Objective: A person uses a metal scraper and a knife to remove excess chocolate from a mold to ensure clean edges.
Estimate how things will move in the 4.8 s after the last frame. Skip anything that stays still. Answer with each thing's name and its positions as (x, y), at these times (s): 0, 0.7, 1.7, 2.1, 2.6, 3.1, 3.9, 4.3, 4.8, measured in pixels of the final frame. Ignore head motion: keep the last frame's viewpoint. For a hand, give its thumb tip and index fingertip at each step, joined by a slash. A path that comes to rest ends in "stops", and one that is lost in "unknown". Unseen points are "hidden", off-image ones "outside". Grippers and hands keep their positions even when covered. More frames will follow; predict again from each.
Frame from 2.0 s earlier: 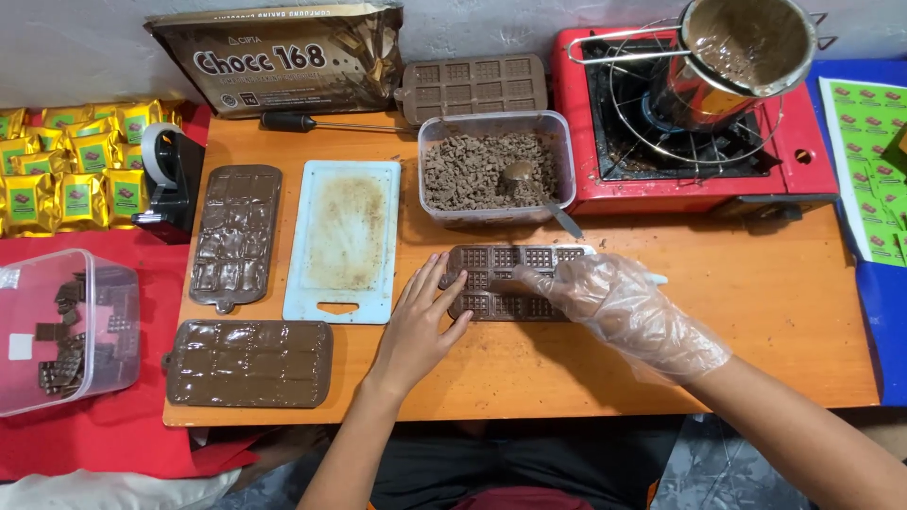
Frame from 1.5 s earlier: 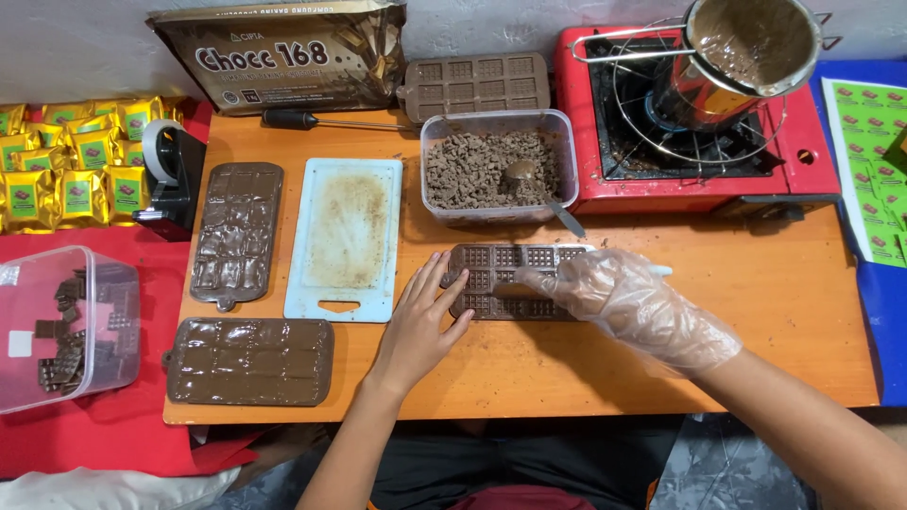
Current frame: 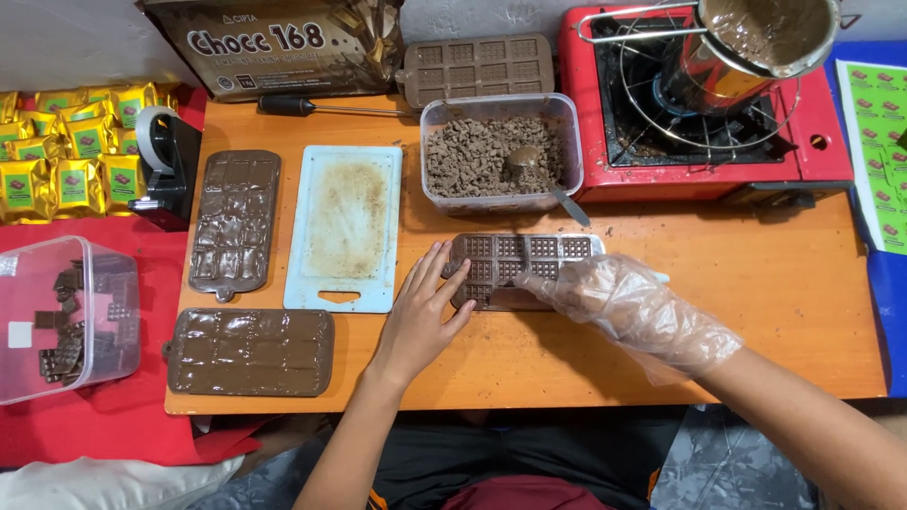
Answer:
metal knife with pale handle: (519, 296) (517, 301) (482, 280) (485, 289) (481, 282) (487, 292) (488, 249) (479, 251) (477, 250)
left hand: (473, 302)/(471, 264) (465, 298)/(469, 260) (442, 297)/(448, 263) (444, 313)/(446, 262) (442, 317)/(446, 262) (427, 318)/(444, 263) (438, 295)/(446, 260) (446, 293)/(447, 267) (446, 293)/(443, 284)
right hand: (565, 290)/(531, 264) (563, 291)/(533, 264) (507, 261)/(484, 237) (513, 266)/(491, 241) (508, 259)/(488, 233) (512, 260)/(493, 235) (525, 243)/(508, 218) (528, 223)/(504, 203) (511, 236)/(496, 219)

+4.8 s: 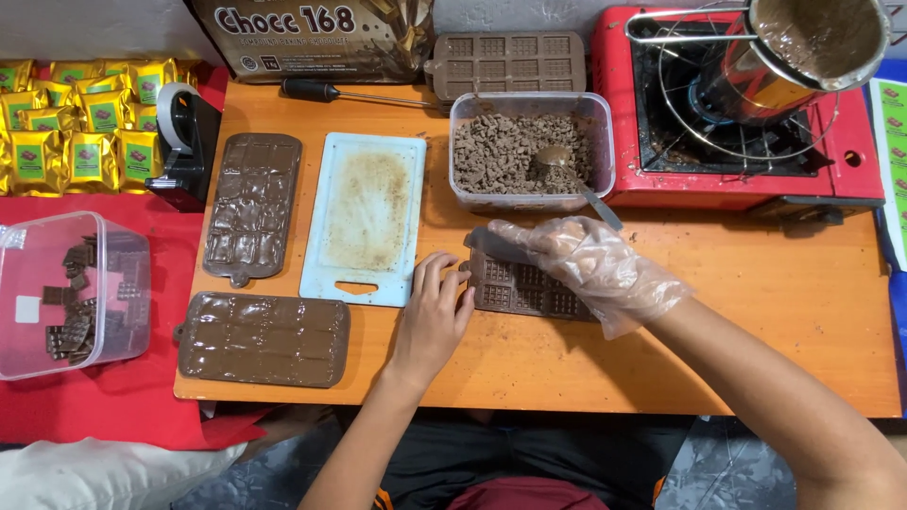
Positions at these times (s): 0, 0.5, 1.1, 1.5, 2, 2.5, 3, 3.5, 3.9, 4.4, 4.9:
metal knife with pale handle: (503, 246) (500, 255) (499, 259) (504, 240) (504, 276) (511, 285) (507, 287) (506, 285) (628, 289) (622, 310) (533, 312)
left hand: (469, 288)/(466, 279) (471, 290)/(467, 283) (500, 316)/(467, 263) (496, 314)/(467, 280) (487, 309)/(461, 292) (489, 307)/(462, 261) (492, 317)/(467, 260) (508, 327)/(468, 259) (498, 317)/(492, 260) (505, 328)/(486, 275) (517, 353)/(489, 305)
right hand: (540, 235)/(525, 217) (526, 262)/(519, 247) (526, 257)/(515, 238) (536, 254)/(510, 219) (534, 268)/(508, 240) (539, 281)/(509, 259) (532, 295)/(515, 275) (533, 283)/(515, 253) (705, 306)/(659, 283) (632, 363)/(643, 312) (582, 361)/(542, 329)

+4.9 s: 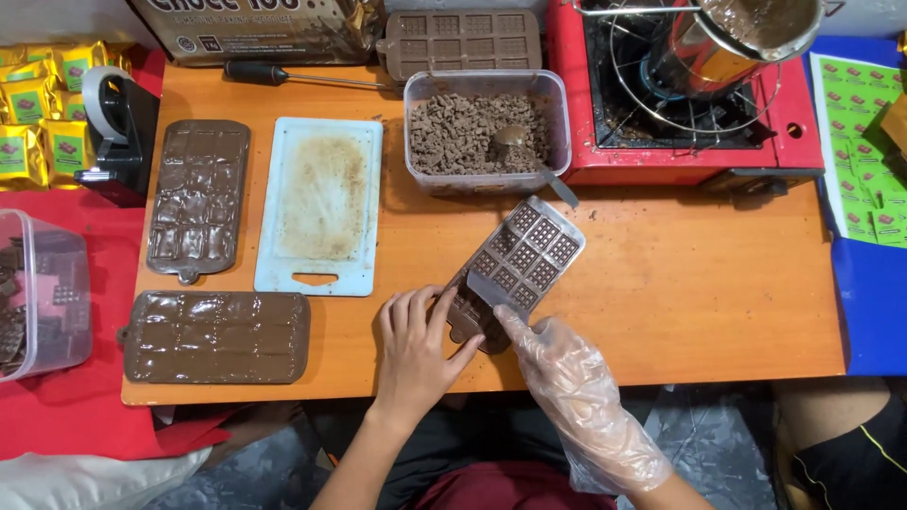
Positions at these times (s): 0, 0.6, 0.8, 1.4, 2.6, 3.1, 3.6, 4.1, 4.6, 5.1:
metal knife with pale handle: (495, 295) (490, 301) (510, 287) (506, 307) (514, 296) (522, 286) (530, 273) (526, 274) (533, 270) (542, 255)
right hand: (545, 340)/(503, 311) (542, 341)/(499, 318) (565, 334)/(516, 305) (561, 351)/(517, 324) (568, 345)/(524, 309) (590, 330)/(542, 308) (596, 323)/(536, 289) (598, 319)/(533, 294) (593, 314)/(542, 286) (590, 300)/(547, 269)

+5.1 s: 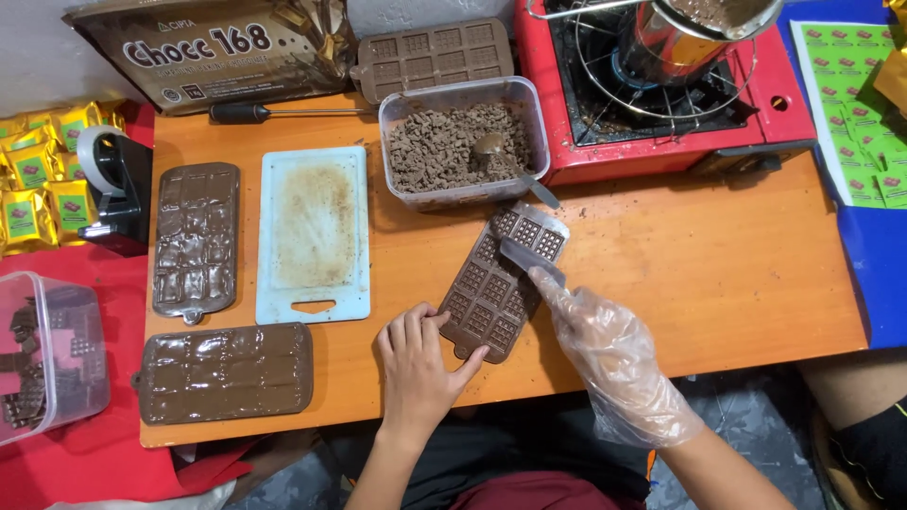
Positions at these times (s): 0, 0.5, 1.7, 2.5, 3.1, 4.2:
metal knife with pale handle: (530, 261) (563, 246) (537, 276) (533, 262) (565, 286) (566, 273)
left hand: (485, 348)/(441, 322) (478, 356)/(436, 333) (515, 348)/(492, 287) stops
right hand: (585, 300)/(536, 275) (635, 295)/(602, 270) (601, 313)/(547, 285) (588, 297)/(546, 271) (615, 324)/(577, 299) (625, 311)/(582, 280)

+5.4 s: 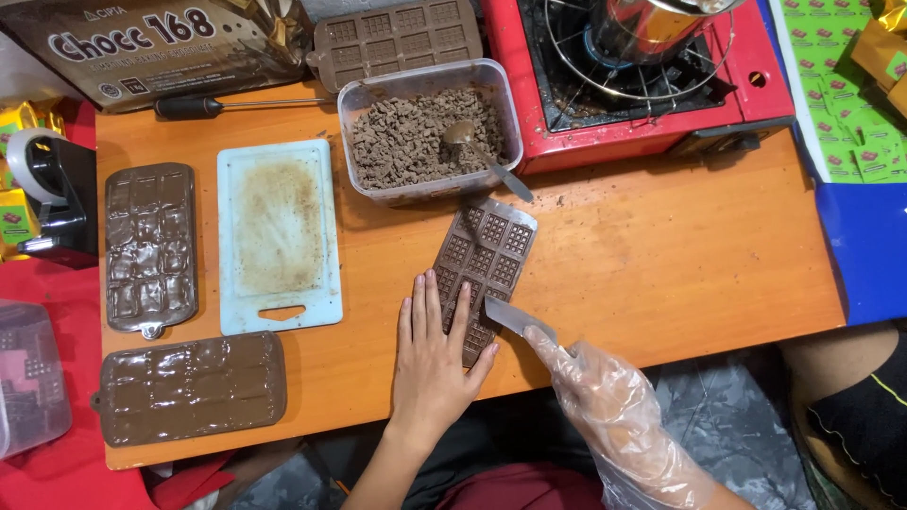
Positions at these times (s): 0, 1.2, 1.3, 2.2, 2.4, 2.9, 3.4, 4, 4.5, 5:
metal knife with pale handle: (517, 320) (524, 298) (527, 290) (509, 332) (503, 340) (506, 335) (519, 321) (532, 279) (544, 256) (510, 311)
left hand: (496, 343)/(465, 281) (496, 344)/(465, 282) (496, 344)/(465, 282) (493, 345)/(464, 281) (493, 349)/(463, 282) (494, 346)/(462, 281) (497, 344)/(461, 282) (498, 347)/(463, 284) (499, 347)/(462, 284) (480, 353)/(429, 299)
right hand: (578, 361)/(530, 336) (582, 340)/(534, 311) (585, 331)/(537, 304) (563, 371)/(525, 345) (560, 374)/(520, 356) (559, 372)/(520, 351) (568, 353)/(538, 334) (575, 327)/(548, 292) (588, 299)/(558, 264) (555, 347)/(528, 323)

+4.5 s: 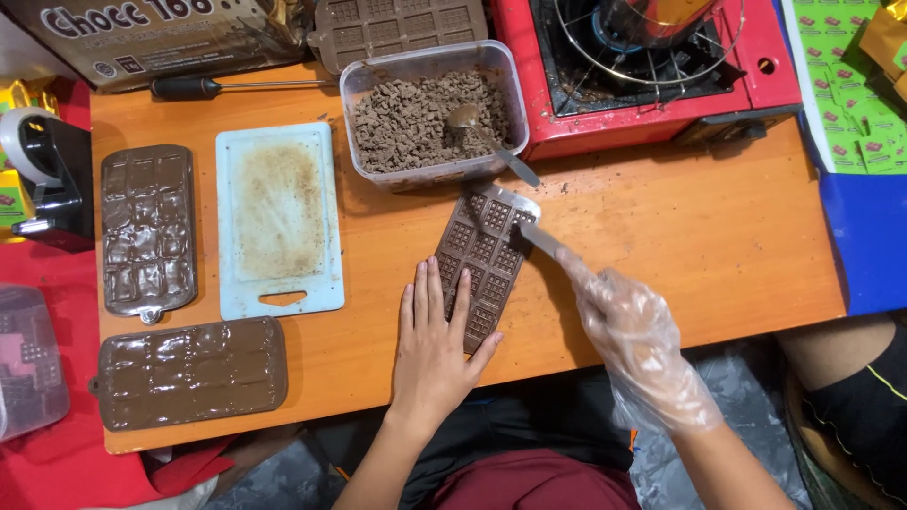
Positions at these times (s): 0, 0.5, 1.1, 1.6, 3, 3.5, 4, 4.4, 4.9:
brown waffle-pattern silicone chocolate mold: (480, 265) (477, 266) (505, 266) (496, 266) (499, 261) stops
metal knife with pale handle: (547, 244) (513, 298) (510, 306) (476, 330) (487, 329) (501, 310) (514, 283) (522, 260) (528, 251)
left hand: (501, 334)/(465, 270) (482, 339)/(431, 285) (455, 346)/(449, 273) (468, 343)/(431, 288) (482, 346)/(435, 288) stops
right hand: (591, 287)/(562, 252) (557, 334)/(531, 309) (568, 337)/(540, 315) (534, 377)/(501, 352) (549, 375)/(500, 349) (559, 359)/(514, 330) (577, 329)/(525, 302) (580, 309)/(536, 275) (578, 299)/(538, 269)

